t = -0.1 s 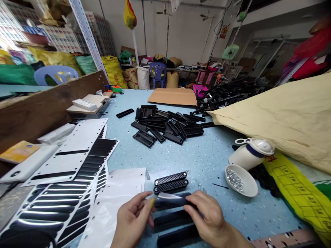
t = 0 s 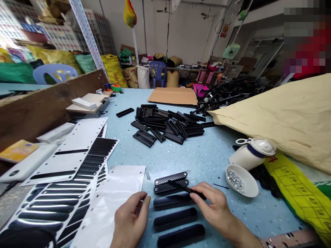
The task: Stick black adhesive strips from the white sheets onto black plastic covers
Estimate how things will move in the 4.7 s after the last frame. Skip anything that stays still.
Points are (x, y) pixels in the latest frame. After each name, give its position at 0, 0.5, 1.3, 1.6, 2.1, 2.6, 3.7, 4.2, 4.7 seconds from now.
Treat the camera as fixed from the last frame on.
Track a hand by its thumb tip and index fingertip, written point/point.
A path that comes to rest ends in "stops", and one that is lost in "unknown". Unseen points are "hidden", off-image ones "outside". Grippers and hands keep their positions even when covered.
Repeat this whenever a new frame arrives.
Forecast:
black adhesive strip: (185, 189) (185, 194) (173, 190) (170, 190) (170, 192) (170, 192) (170, 190) (171, 190) (173, 190)
black plastic cover: (170, 186) (170, 186) (172, 195) (171, 195) (170, 196) (171, 196) (170, 194) (171, 193) (173, 193)
black plastic cover: (173, 201) (171, 211) (175, 211) stops
left hand: (151, 200)/(150, 199) (153, 203)/(153, 200) (154, 199)/(157, 192) (154, 198)/(158, 193) (154, 198)/(158, 194) (154, 197)/(158, 193) (154, 195)/(159, 190) stops
right hand: (192, 195)/(188, 196) (192, 196)/(190, 197) (185, 192)/(181, 189) (179, 192)/(175, 189) (178, 192)/(175, 190) (179, 190)/(176, 189) (178, 190)/(176, 189) (178, 190)/(174, 187) (184, 188)/(180, 181)

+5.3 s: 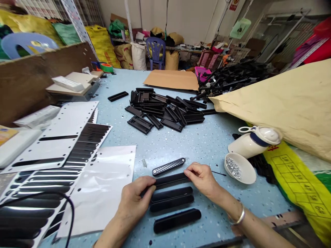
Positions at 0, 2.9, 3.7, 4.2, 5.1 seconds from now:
white backing sheet with few strips: (56, 135) (95, 165) (107, 201) (92, 202) (98, 186)
black adhesive strip: (37, 161) (82, 211) outside outside outside
left hand: (154, 186)/(159, 183) (63, 227)/(84, 203) outside outside unknown
right hand: (187, 170)/(189, 178) outside outside outside outside

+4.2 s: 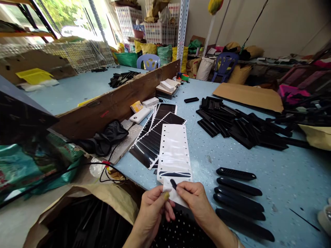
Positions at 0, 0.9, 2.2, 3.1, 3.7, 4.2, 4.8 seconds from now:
white backing sheet with few strips: (174, 158) (172, 151) stops
black adhesive strip: (176, 186) (239, 220) (260, 172) (237, 173) (236, 173) (237, 174) (239, 173)
right hand: (175, 189)/(172, 194) (245, 228)/(239, 213) (265, 179)/(261, 173) (252, 180)/(247, 174) (249, 179)/(244, 175) stops

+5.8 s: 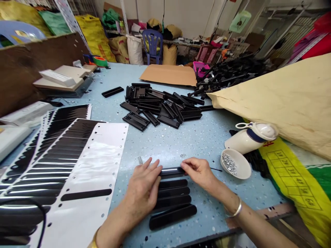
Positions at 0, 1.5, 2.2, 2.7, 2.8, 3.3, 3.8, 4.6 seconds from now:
black plastic cover: (171, 174) (166, 183) (162, 155) (163, 156) (163, 156) (162, 167) (166, 166) (164, 175)
black plastic cover: (172, 184) (167, 190) (155, 166) (155, 166) (155, 166) (163, 175) (166, 174) (165, 182)
black plastic cover: (173, 192) (168, 198) (164, 178) (162, 174) (161, 175) (163, 181) (166, 180) (165, 190)
black plastic cover: (173, 202) (169, 207) (164, 189) (162, 185) (162, 185) (163, 190) (166, 189) (167, 200)
black plastic cover: (173, 216) (173, 219) (168, 203) (168, 203) (168, 203) (168, 203) (167, 195) (167, 208)
left hand: (157, 178)/(164, 168) (143, 229)/(151, 181) (149, 177)/(143, 187) (144, 175)/(139, 190) (136, 170)/(135, 177) (149, 156)/(156, 162) (144, 173)/(147, 160) (147, 182)/(153, 172)
right hand: (182, 163)/(181, 167) (192, 222)/(180, 182) (172, 157)/(181, 175) (174, 170)/(189, 180) (176, 163)/(182, 170) (176, 162)/(172, 162) (182, 197)/(184, 200) (186, 172)/(179, 167)

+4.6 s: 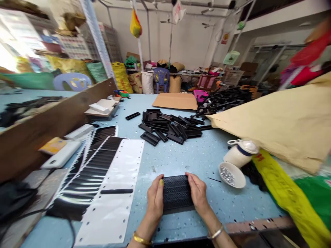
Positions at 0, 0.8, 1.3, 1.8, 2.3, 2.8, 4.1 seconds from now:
white backing sheet with few strips: (117, 186) (129, 194) (130, 140) (94, 145) (96, 158) stops
full sheet of black strips: (88, 176) (88, 176) (93, 175) (102, 184) (113, 194) (114, 193) (126, 192)
black adhesive strip with end holes: hidden hidden hidden hidden hidden (106, 227) outside
black plastic cover: (177, 205) hidden hidden hidden (180, 213) stops
right hand: (191, 176)/(186, 174) (123, 240)/(119, 227) (133, 130)/(130, 125) (90, 163)/(84, 160) outside/(103, 229) (119, 226)/(115, 218) outside

